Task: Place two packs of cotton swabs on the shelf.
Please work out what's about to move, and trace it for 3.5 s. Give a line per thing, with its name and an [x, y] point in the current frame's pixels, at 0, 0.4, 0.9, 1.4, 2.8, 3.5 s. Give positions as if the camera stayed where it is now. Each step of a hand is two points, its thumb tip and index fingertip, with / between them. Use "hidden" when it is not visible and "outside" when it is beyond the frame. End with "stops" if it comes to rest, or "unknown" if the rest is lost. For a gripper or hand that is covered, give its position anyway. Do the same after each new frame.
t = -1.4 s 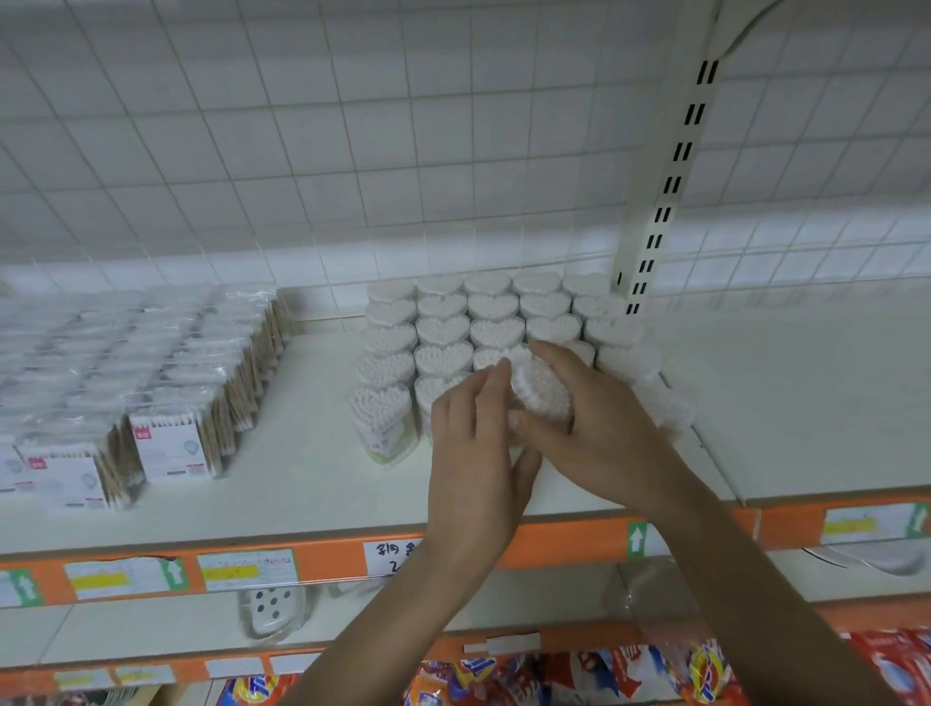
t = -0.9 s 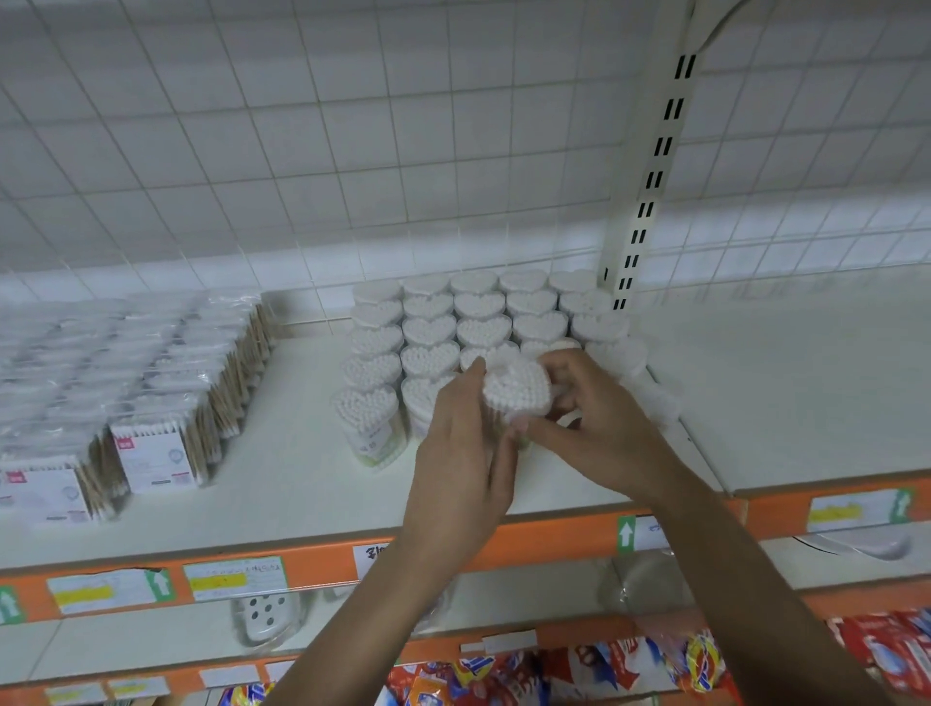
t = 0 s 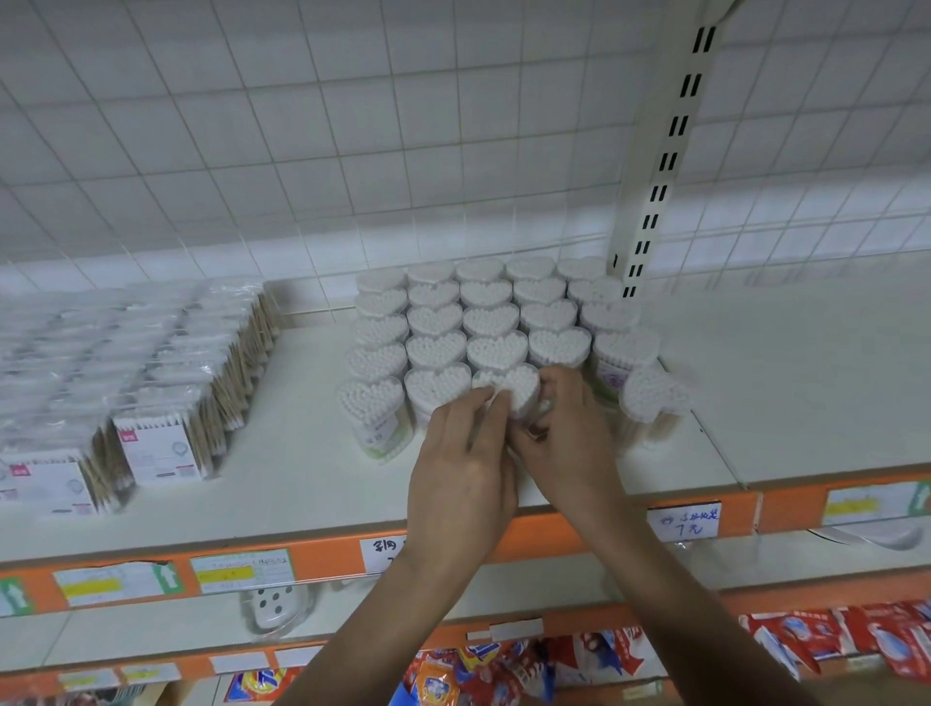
heart-shaped cotton swab box: [653, 405] [653, 405] [680, 398] [708, 396] [588, 400] [588, 400]
left hand: [488, 446]/[493, 395] [498, 449]/[521, 393] [610, 461]/[637, 401] [689, 443]/[638, 375] [528, 422]/[519, 391] [510, 423]/[514, 386]
right hand: [499, 416]/[531, 377] [527, 432]/[552, 366] [655, 419]/[686, 349] [688, 404]/[678, 350] [571, 422]/[588, 368] [567, 422]/[595, 366]

